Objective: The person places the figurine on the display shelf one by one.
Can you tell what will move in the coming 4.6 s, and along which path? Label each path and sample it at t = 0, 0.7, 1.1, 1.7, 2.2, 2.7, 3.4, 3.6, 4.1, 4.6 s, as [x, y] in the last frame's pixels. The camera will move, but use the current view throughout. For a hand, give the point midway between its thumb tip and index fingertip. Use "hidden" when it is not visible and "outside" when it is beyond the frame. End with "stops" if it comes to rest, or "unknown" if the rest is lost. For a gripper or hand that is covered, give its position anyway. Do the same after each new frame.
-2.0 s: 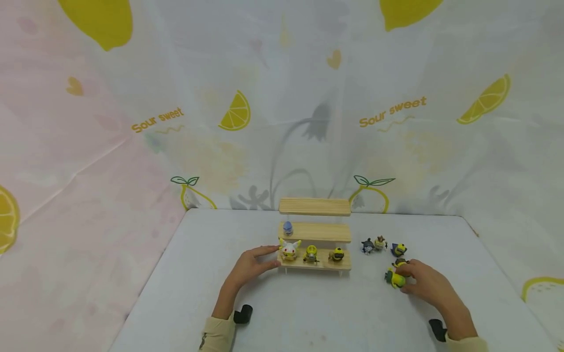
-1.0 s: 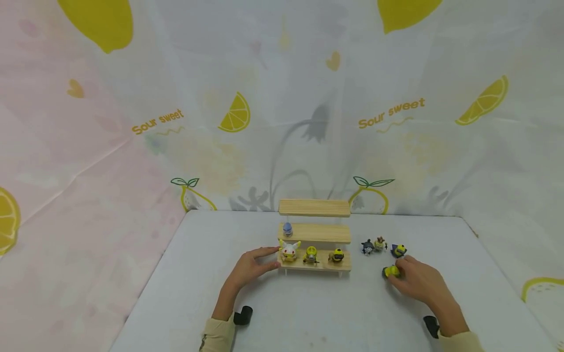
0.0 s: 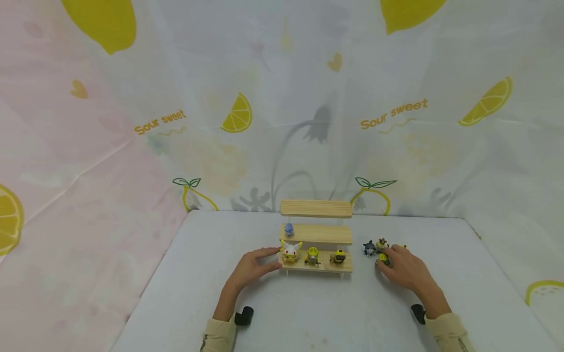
green and yellow figurine: [382, 259] [378, 256] [381, 246] [358, 224] [334, 219] [318, 222] [313, 229] stops
right hand: [376, 262] [372, 258] [375, 250] [352, 228] [327, 222] [310, 225] [305, 231] stops

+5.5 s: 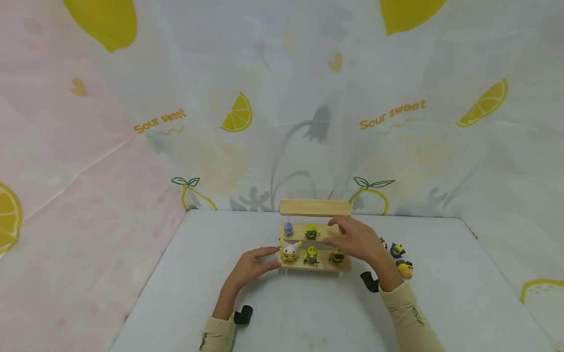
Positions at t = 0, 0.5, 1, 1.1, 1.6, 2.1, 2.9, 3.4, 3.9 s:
orange-headed figurine: [405, 269] hidden hidden hidden [403, 268] [402, 267] [400, 265] [399, 259] [392, 246]
right hand: [321, 235] [348, 240] [372, 257] [376, 260] [397, 275] [398, 276] [397, 270] [396, 265] [387, 251]

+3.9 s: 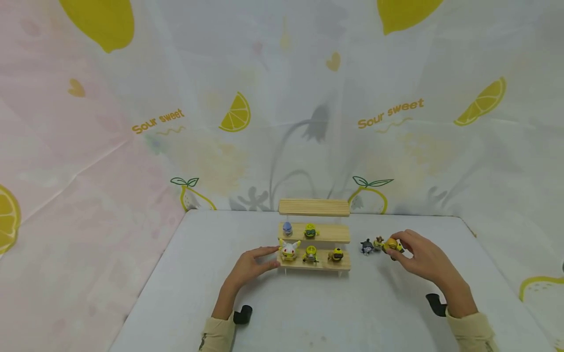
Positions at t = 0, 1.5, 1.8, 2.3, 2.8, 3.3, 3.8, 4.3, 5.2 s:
orange-headed figurine: [390, 244] [341, 224] [337, 227] [336, 230] stops
right hand: [386, 250] [336, 226] [331, 229] [330, 231] [331, 232] [348, 237] [359, 245] [363, 243] [366, 239]

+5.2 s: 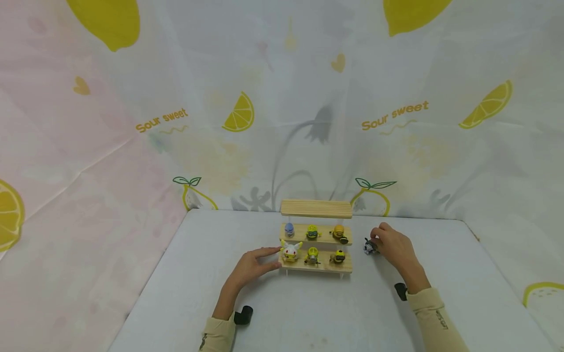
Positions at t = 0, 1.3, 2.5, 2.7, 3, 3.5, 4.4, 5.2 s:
dark gray and white figurine: [370, 246] [358, 209] [295, 194] [291, 198] stops
right hand: [368, 241] [357, 203] [290, 187] [285, 191] [284, 194] [284, 195] [327, 200] [358, 216]

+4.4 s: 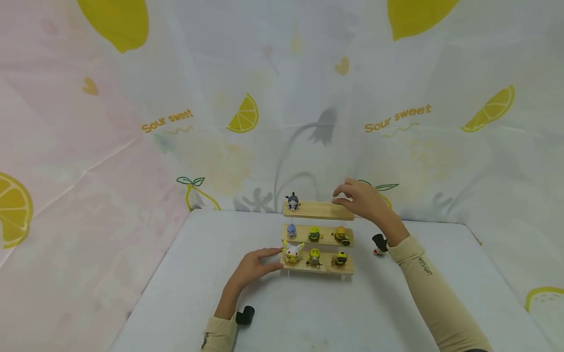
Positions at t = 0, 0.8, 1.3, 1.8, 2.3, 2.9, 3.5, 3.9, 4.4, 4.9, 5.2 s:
cream figurine with brown top: [379, 251] [379, 251] [379, 251] [379, 251] [382, 248] [382, 247] [384, 231] [384, 220] [372, 205] [352, 198] [338, 197]
right hand: [330, 202] [360, 217] [373, 233] [380, 243] [380, 245] [381, 244] [383, 229] [384, 218] [373, 201] [351, 191] [337, 190]

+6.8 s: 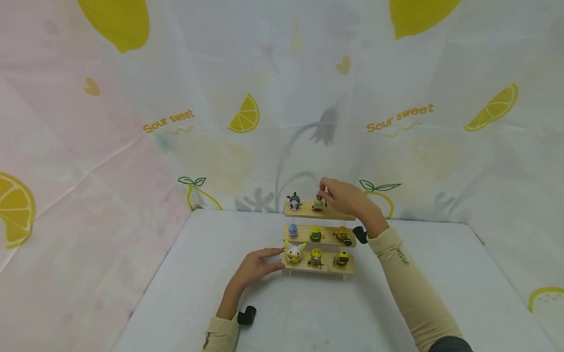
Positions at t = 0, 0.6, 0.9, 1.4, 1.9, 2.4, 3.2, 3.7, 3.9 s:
dark blue and yellow figurine: [402, 255] [402, 255] [402, 255] [402, 255] [403, 254] [403, 255] [399, 235] [392, 220] [386, 215]
right hand: [316, 196] [348, 204] [367, 218] [389, 242] [400, 253] [402, 254] [400, 235] [393, 219] [386, 213]

